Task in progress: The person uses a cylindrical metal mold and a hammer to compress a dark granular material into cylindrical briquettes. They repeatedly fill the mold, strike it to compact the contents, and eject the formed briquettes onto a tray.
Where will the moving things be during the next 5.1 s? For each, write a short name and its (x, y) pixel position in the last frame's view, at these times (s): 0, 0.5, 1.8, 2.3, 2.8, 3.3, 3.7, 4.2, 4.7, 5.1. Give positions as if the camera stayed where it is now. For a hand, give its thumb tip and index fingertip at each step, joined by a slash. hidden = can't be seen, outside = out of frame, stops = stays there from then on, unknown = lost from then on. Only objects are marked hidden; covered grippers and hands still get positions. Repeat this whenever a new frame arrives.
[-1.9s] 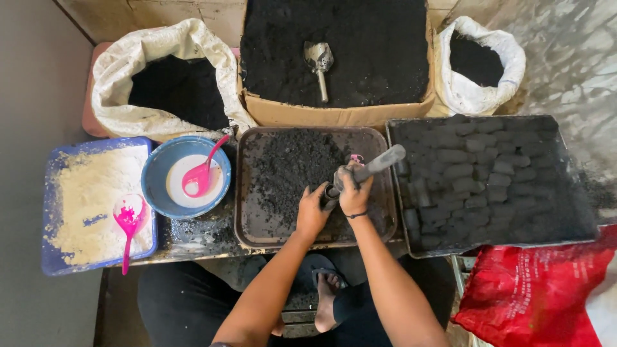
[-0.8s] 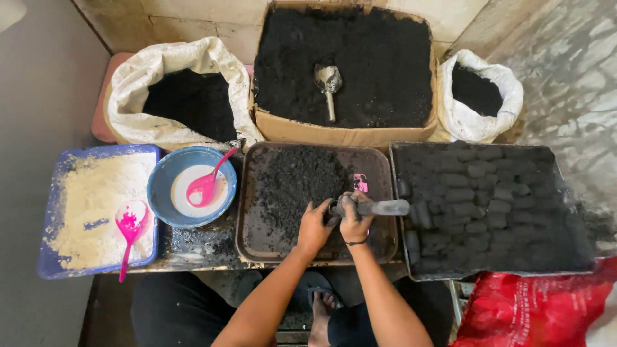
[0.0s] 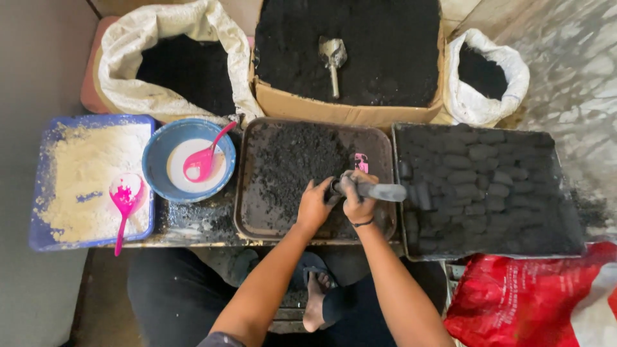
cylindrical metal mold: (334, 192) (332, 188) (335, 191) (335, 203) (325, 179) (322, 179) (312, 173) (285, 176) (292, 170) (310, 158)
long dark tamping rod: (372, 191) (365, 153) (385, 202) (373, 200) (386, 200) (386, 200) (386, 200) (386, 200) (388, 209) (399, 262)
left hand: (335, 197)/(333, 177) (335, 198)/(333, 178) (335, 200)/(334, 182) (334, 209)/(333, 189) (325, 170)/(312, 171) (314, 162)/(328, 173) (303, 156)/(316, 168) (280, 163)/(288, 170) (289, 156)/(296, 165) (309, 143)/(311, 149)
right hand: (345, 173)/(353, 187) (340, 164)/(347, 176) (367, 186)/(375, 180) (359, 202)/(364, 182) (358, 197)/(357, 183) (324, 200)/(332, 179) (336, 189)/(338, 178) (368, 206)/(378, 202) (383, 202)/(380, 204) (369, 262)/(362, 266)

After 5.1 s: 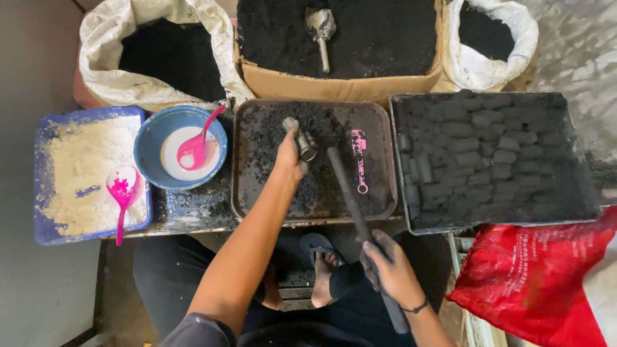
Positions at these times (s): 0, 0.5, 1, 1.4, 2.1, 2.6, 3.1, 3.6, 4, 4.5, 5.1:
cylindrical metal mold: (300, 140) (327, 135) (353, 146) (354, 157) (357, 173) (340, 167) (284, 154) (283, 160) stops
long dark tamping rod: (364, 234) (384, 232) (401, 232) (398, 227) (380, 225) (376, 236) (329, 186) (338, 194) stops
cylindrical charcoal briquette: hidden hidden hidden hidden (360, 147) (373, 147) (373, 147) (373, 147) (373, 148) (357, 155) (347, 165)
left hand: (297, 123)/(301, 130) (332, 123)/(338, 130) (362, 136)/(353, 145) (365, 150)/(358, 158) (369, 167)/(359, 173) (352, 155)/(337, 163) (290, 142)/(270, 149) (286, 157)/(260, 159) (283, 157)/(255, 159) (350, 148)/(342, 150) (345, 157)/(338, 158)
right hand: (363, 241)/(357, 245) (362, 245)/(354, 250) (374, 245)/(361, 249) (372, 238)/(359, 244) (363, 219)/(354, 225) (362, 243)/(357, 254) (332, 203)/(332, 186) (347, 171)/(359, 167) (364, 155)/(379, 154) (361, 153)/(355, 158) (356, 184)/(372, 152)

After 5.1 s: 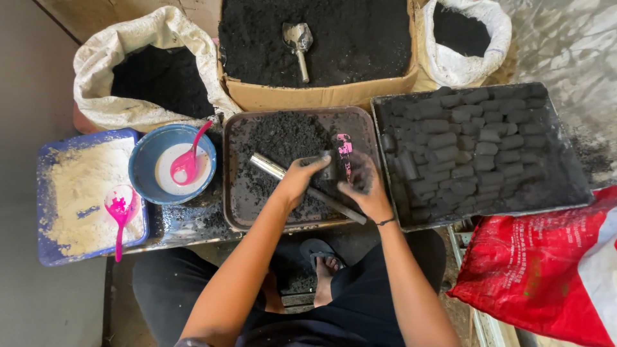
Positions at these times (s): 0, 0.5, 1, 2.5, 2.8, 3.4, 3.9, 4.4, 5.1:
cylindrical metal mold: (270, 168) (270, 168) (270, 168) (270, 168) (270, 168) (270, 168) (246, 148) (258, 144) (313, 168)
long dark tamping rod: (326, 200) (326, 200) (326, 200) (326, 200) (326, 200) (315, 193) (308, 180) (354, 167) (350, 169)
cylindrical charcoal briquette: (329, 166) (345, 176) (368, 184) hidden hidden hidden hidden hidden hidden
left hand: (327, 159)/(323, 160) (339, 166)/(334, 170) (341, 167)/(330, 169) (344, 158)/(358, 169) (323, 154)/(338, 160) (265, 169)/(254, 168) (250, 139)/(232, 152) (253, 131)/(249, 145) (316, 172)/(313, 151)
right hand: (340, 184)/(353, 152) (331, 188)/(357, 150) (353, 192)/(380, 164) (344, 185)/(344, 163) (350, 173)/(356, 158) (318, 203)/(322, 192) (329, 203)/(334, 191) (355, 180)/(361, 178) (320, 172)/(320, 160)

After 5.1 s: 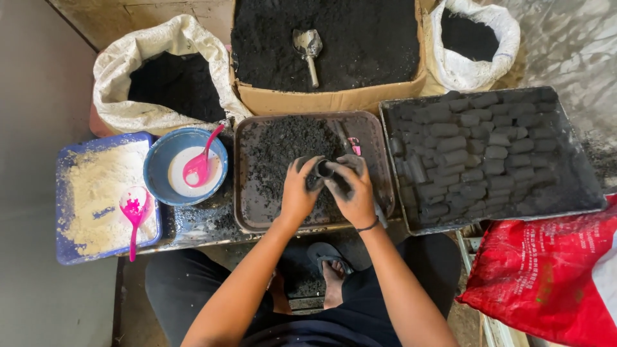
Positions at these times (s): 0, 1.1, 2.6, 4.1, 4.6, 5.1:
left hand: (325, 176)/(323, 155) (328, 186)/(320, 168) (327, 189)/(300, 154) (330, 182)/(321, 162) (327, 183)/(321, 166) (326, 182)/(321, 167)
right hand: (330, 176)/(330, 164) (349, 174)/(352, 168) (326, 147)/(329, 134) (324, 172)/(321, 156) (334, 196)/(330, 152) (333, 182)/(330, 158)

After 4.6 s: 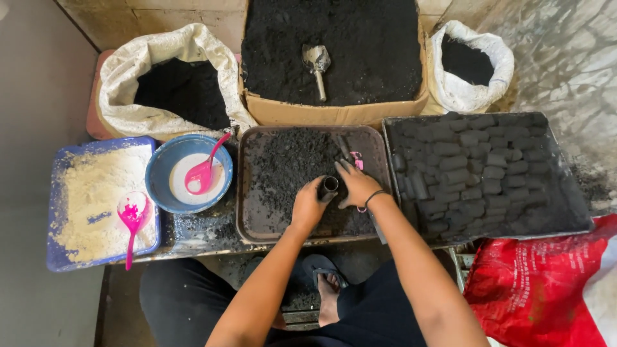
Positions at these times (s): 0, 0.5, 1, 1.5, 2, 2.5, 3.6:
left hand: (333, 194)/(326, 178) (331, 194)/(326, 178) (333, 195)/(327, 177) (334, 197)/(326, 177) (308, 199)/(281, 170) (305, 193)/(286, 172) (326, 166)/(325, 169)
right hand: (339, 208)/(336, 163) (337, 193)/(334, 170) (340, 178)/(340, 165) (335, 178)/(332, 161) (306, 168)/(317, 137) (307, 171)/(311, 151) (335, 177)/(334, 163)

